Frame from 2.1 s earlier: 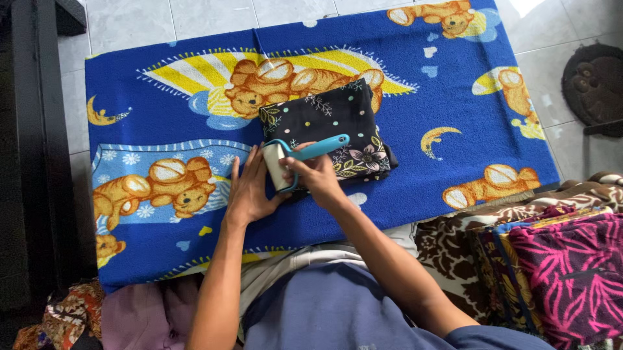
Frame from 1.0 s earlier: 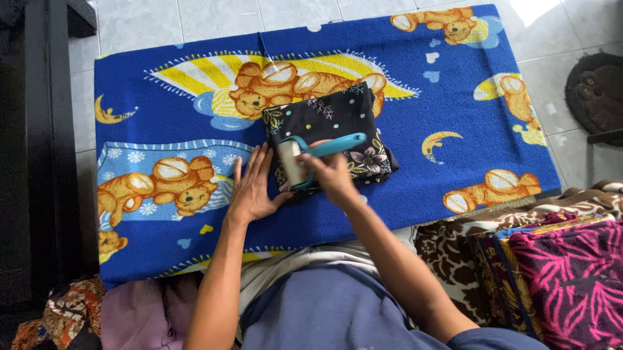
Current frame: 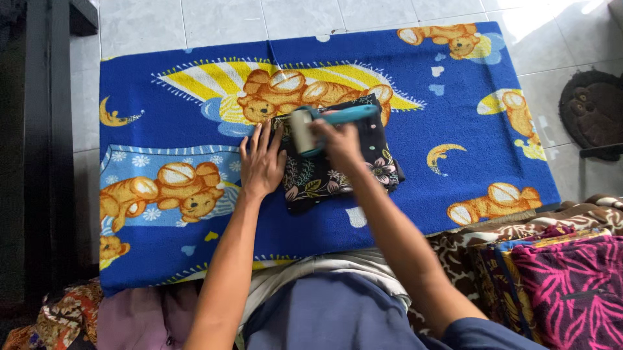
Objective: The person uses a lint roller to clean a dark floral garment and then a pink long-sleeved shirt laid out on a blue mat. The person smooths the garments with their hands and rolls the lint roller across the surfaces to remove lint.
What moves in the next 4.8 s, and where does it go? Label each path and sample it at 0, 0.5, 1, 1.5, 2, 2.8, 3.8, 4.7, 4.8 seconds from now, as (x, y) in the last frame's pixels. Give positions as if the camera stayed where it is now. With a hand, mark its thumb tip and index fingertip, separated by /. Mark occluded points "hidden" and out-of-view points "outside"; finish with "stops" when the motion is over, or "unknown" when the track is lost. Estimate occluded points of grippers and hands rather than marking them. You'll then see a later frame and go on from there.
blue-handled lint roller: (323, 122) (368, 110) (340, 118) (388, 109) (322, 123) (306, 125) (308, 130) (449, 157) (447, 160)
left hand: (283, 152)/(279, 126) (285, 151)/(279, 123) (284, 152)/(276, 124) (285, 152)/(277, 124) (286, 152)/(278, 124) (283, 153)/(275, 126) (282, 152)/(273, 124) (304, 158)/(280, 158) (303, 160)/(281, 159)
right hand: (318, 123)/(320, 117) (363, 108)/(366, 103) (336, 115)/(338, 110) (381, 108)/(383, 104) (316, 122)/(316, 117) (296, 121)/(295, 123) (301, 129)/(304, 124) (452, 143)/(453, 148) (451, 142)/(474, 139)

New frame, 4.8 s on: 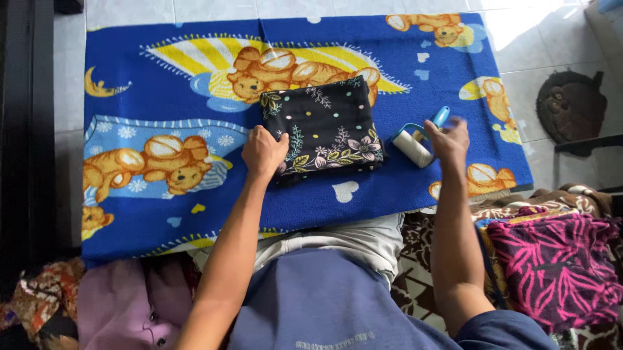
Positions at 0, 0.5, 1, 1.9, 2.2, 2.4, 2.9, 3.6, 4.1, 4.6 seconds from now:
blue-handled lint roller: (423, 137) (425, 136) (425, 136) (425, 136) (426, 133) (391, 155) (293, 137) (303, 197) (273, 100) (294, 196)
dark floral garment: (322, 129) (318, 123) (341, 76) (302, 137) stops
left hand: (286, 134)/(264, 134) (291, 117)/(290, 117) (348, 109)/(352, 82) (317, 184)/(309, 158) (302, 182)/(274, 149) (289, 184)/(266, 156) (281, 188)/(262, 161) (271, 189)/(247, 166) (270, 192)/(253, 167) (272, 199)/(257, 167)
right hand: (428, 121)/(449, 119) (329, 113)/(345, 121) (352, 82)/(323, 77) (431, 126)/(421, 108) (437, 145)/(442, 132) (393, 178)/(402, 170) (295, 150)/(298, 152) (309, 209)/(304, 214) (271, 107)/(272, 109) (296, 210)/(292, 213)

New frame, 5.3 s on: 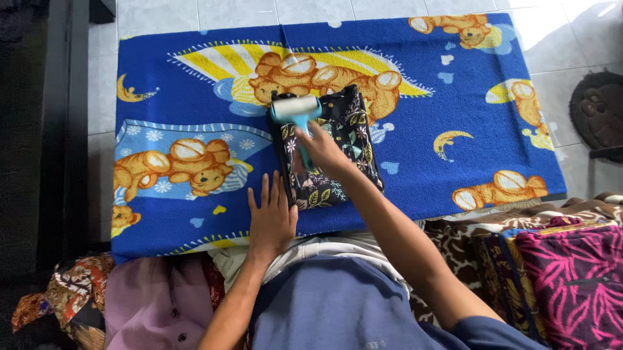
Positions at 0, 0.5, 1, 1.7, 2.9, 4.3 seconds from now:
blue-handled lint roller: (299, 120) (335, 189) (335, 109) (359, 133) (414, 108) (414, 108)
dark floral garment: (327, 146) (327, 146) (327, 146) (327, 146) (325, 139) outside
left hand: (295, 207)/(281, 177) (294, 204)/(280, 174) (307, 190)/(280, 160) (331, 178)/(308, 144) (302, 155)/(301, 158) (571, 244)/(578, 226)
right hand: (297, 129)/(298, 136) (335, 201)/(333, 203) (336, 120)/(332, 126) (361, 145)/(356, 151) (350, 142)/(359, 144) outside

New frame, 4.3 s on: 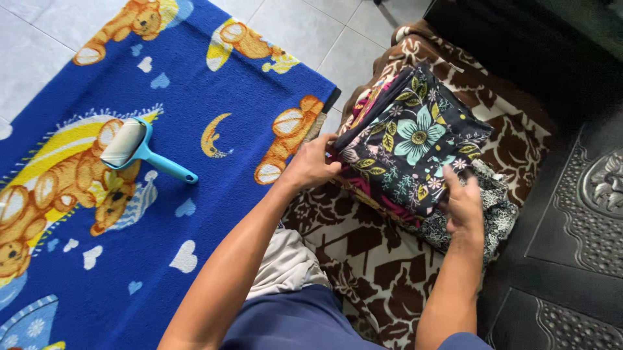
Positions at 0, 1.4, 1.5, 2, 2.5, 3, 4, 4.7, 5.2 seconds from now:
blue-handled lint roller: (142, 153) (142, 153) (142, 153) (142, 153) (142, 153) (142, 153) (218, 114) (190, 153) (190, 153)
dark floral garment: (414, 138) hidden hidden hidden hidden (358, 161) stops
pink long-sleeved shirt: hidden outside outside outside outside outside outside outside (4, 345)
left hand: (337, 163)/(336, 141) outside outside outside outside outside (160, 209)/(158, 201) (71, 338)/(61, 339) (18, 311)/outside
right hand: (445, 171)/(457, 170) outside outside outside outside (38, 273)/(26, 240) (230, 139)/(233, 122) (119, 308)/(54, 269) (84, 159)/(61, 115)

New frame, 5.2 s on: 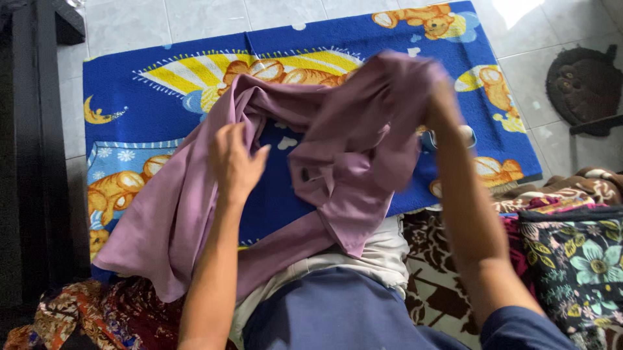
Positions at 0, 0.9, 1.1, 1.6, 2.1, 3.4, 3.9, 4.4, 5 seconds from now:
blue-handled lint roller: (465, 137) (465, 137) (465, 137) (465, 137) (477, 146) (329, 103) (302, 86) stops
pink long-sleeved shirt: (282, 165) (262, 110) (264, 99) (283, 92) (304, 110) (298, 129) (296, 125) (295, 141) (299, 140)
left hand: (268, 146)/(242, 121) (115, 71)/(109, 58) (177, 67)/(149, 33) (255, 155)/(251, 145) (195, 182)/(188, 165) (167, 238)/(141, 228) (147, 235)/(149, 242) (88, 216)/(67, 231) (141, 259)/(141, 270)
right hand: (396, 89)/(409, 52) (378, 111)/(381, 83) (400, 98)/(398, 87) (498, 105)/(519, 98) (445, 142)/(494, 135) (338, 121)/(336, 75) (298, 192)/(297, 181) (321, 137)/(316, 137) (288, 209)/(289, 205)

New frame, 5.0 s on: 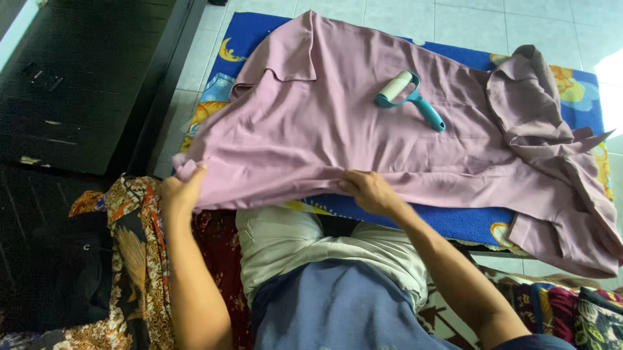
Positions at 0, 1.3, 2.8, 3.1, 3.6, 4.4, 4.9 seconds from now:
pink long-sleeved shirt: (380, 126) (355, 134) (345, 117) (359, 122) (374, 122) (373, 128) (352, 126)
left hand: (204, 170)/(196, 181) (218, 69)/(213, 68) (142, 100)/(140, 102) (228, 109)/(221, 101) (370, 219)/(370, 189) (190, 204)/(184, 199) (206, 176)/(186, 159)
right hand: (342, 183)/(344, 181) (344, 37)/(349, 35) (267, 190)/(261, 179) (350, 185)/(347, 173) (397, 195)/(399, 192) (400, 204)/(403, 195) (350, 109)/(352, 99)

